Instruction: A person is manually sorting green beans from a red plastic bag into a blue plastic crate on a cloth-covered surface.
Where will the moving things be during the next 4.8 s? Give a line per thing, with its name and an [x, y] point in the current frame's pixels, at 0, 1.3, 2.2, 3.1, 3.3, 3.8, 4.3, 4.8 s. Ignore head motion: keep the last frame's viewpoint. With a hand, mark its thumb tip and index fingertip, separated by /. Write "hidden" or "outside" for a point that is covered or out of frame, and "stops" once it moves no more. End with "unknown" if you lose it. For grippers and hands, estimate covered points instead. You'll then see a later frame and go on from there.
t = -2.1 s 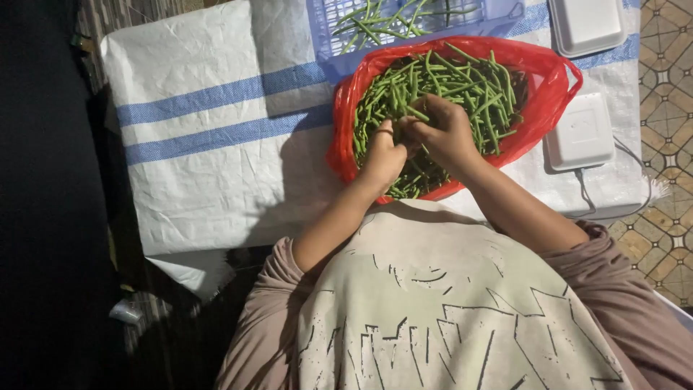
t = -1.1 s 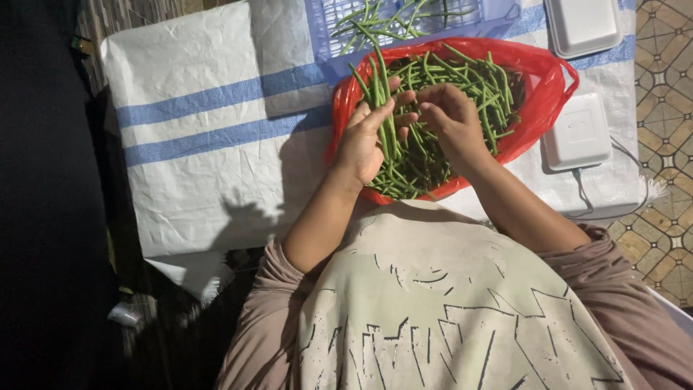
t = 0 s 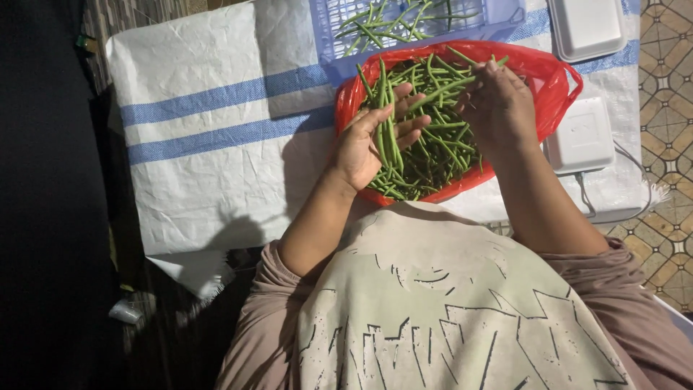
bunch of green beans: [386, 119] [385, 118] [384, 108] [386, 114] [389, 115] [388, 119] [375, 126] [359, 131]
green bean: hidden hidden hidden [405, 99] [441, 84] [460, 75] hidden hidden
left hand: [391, 106]/[410, 88] [380, 112]/[399, 80] [379, 107]/[399, 74] [378, 109]/[394, 78] [376, 110]/[395, 82] [379, 107]/[400, 80] [356, 104]/[386, 81] [368, 122]/[368, 111]
right hand: [487, 64]/[477, 74] [408, 124]/[406, 121] [398, 134]/[380, 135] [400, 124]/[410, 123] [437, 105]/[444, 98] [452, 94]/[460, 87] [493, 13]/[495, 16] [425, 184]/[417, 182]

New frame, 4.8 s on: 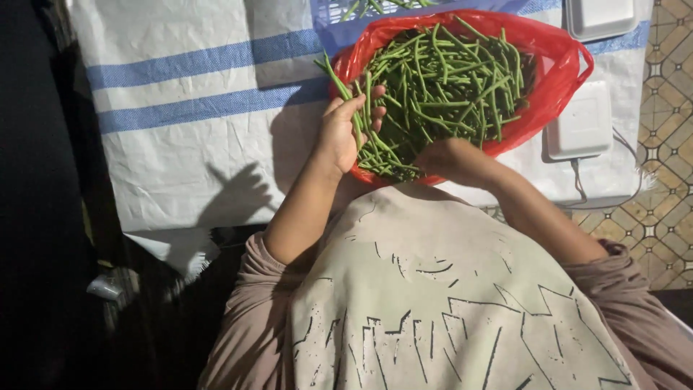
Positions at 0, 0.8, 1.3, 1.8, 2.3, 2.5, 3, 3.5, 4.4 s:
bunch of green beans: [355, 106] [369, 118] hidden hidden hidden hidden hidden hidden hidden
left hand: [365, 97]/[366, 85] [381, 111]/[370, 101] [384, 114]/[374, 98] [397, 122]/[387, 109] [398, 124]/[376, 112] [401, 123]/[390, 108] [405, 110]/[377, 108] [399, 103]/[374, 106] [391, 102]/[392, 109]
right hand: [422, 167]/[414, 164] [428, 133]/[425, 119] [453, 85]/[449, 64] [441, 106]/[433, 71] [475, 81]/[465, 55] [415, 122]/[406, 99] [406, 126]/[416, 86] [398, 133]/[398, 92] [393, 136]/[399, 80]

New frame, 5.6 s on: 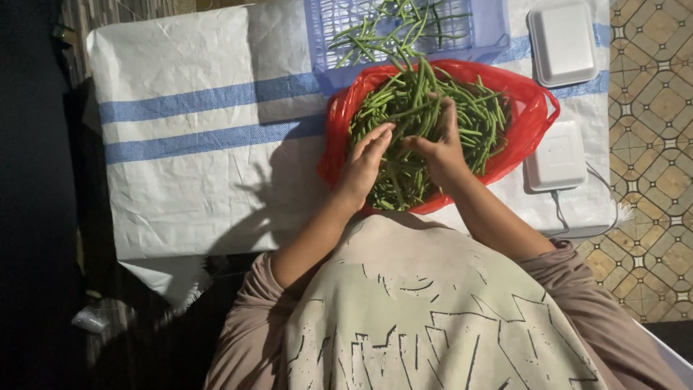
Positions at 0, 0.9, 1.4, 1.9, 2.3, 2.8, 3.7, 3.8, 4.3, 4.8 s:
green bean: hidden hidden [366, 90] [372, 93] [392, 49] hidden hidden hidden hidden hidden
green bean: hidden hidden hidden hidden hidden hidden [407, 138] [411, 139] [372, 53] hidden
left hand: [391, 132]/[394, 122] [404, 112]/[392, 110] [369, 91]/[374, 87] [378, 93]/[377, 97] [409, 52]/[404, 57] [404, 104]/[394, 106] [414, 140]/[414, 137] [424, 154]/[424, 149] [383, 72]/[384, 84] [408, 91]/[406, 82]
right hand: [403, 141]/[428, 97] [428, 193]/[417, 179] [431, 181]/[425, 168] [438, 179]/[432, 164] [455, 182]/[449, 174] [448, 182]/[443, 170] [425, 168]/[423, 170] [423, 169]/[423, 171] [457, 171]/[456, 163] [456, 177]/[454, 170]

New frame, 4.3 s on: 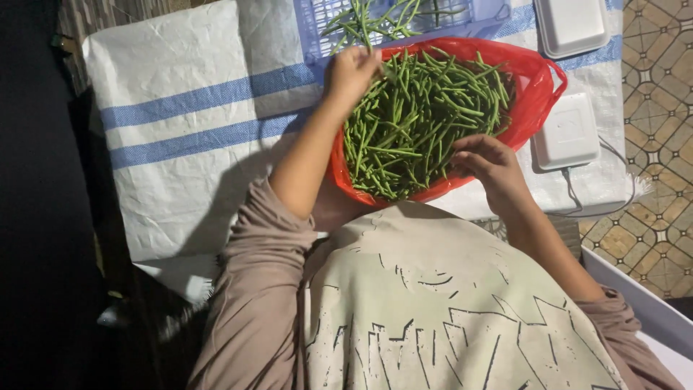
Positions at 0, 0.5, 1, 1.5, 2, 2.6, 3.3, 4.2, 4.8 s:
few green beans: hidden hidden hidden [400, 101] [410, 107] [414, 109] [365, 45] hidden hidden
left hand: [376, 54]/[378, 67] [404, 72]/[403, 63] [409, 93]/[403, 83] [396, 84]/[402, 91] [414, 109]/[412, 110] [412, 111]/[413, 98] [373, 56]/[384, 61] [412, 140]/[373, 131] [418, 136]/[400, 107]
right hand: [458, 154]/[456, 145] [457, 160]/[455, 152] [450, 161]/[446, 152] [441, 133]/[442, 117] [416, 146]/[423, 134] [431, 135]/[420, 132] [482, 139]/[481, 130] [502, 131]/[503, 121] [491, 141]/[489, 130]

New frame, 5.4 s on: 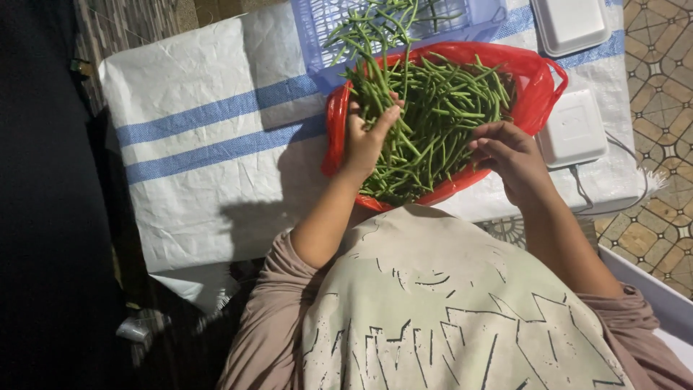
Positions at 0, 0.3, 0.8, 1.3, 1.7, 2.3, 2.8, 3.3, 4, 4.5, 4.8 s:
bunch of green beans: [381, 100] [377, 106] [382, 111] [388, 104] [392, 97] [399, 111] [399, 111] [397, 113] [391, 113] [399, 113] hidden
left hand: [400, 106]/[394, 98] [383, 106]/[383, 92] [378, 111]/[385, 85] [400, 113]/[388, 96] [423, 106]/[377, 101] [403, 122]/[395, 103] [401, 122]/[392, 103] [399, 112]/[389, 100] [394, 109]/[391, 100] [411, 131]/[406, 119] [418, 124]/[383, 86]
right hand: [479, 141]/[475, 132] [473, 144]/[471, 134] [444, 132]/[442, 110] [438, 125]/[437, 113] [399, 137]/[410, 114] [427, 127]/[421, 117] [431, 130]/[424, 119] [430, 131]/[424, 120] [433, 129]/[449, 89] [416, 118]/[421, 113] [456, 90]/[458, 88]

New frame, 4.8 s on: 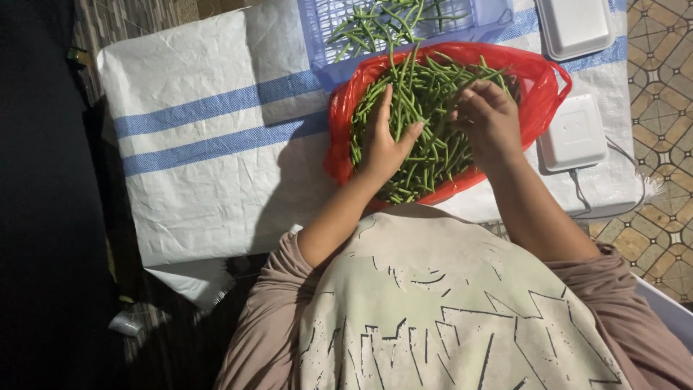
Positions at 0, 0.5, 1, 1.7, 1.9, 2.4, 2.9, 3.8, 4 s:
left hand: [422, 124]/[388, 84] [429, 121]/[432, 122] [400, 84]/[392, 95] [397, 132]/[383, 117] [404, 128]/[397, 111] [403, 121]/[401, 112] [397, 109]/[400, 90] [396, 106]/[396, 85] [396, 105]/[398, 83]
right hand: [461, 91]/[463, 89] [475, 106]/[477, 95] [501, 126]/[507, 115] [398, 124]/[411, 93] [399, 129]/[409, 97] [438, 119]/[433, 91] [414, 126]/[413, 109] [419, 122]/[413, 121] [422, 118]/[416, 115]

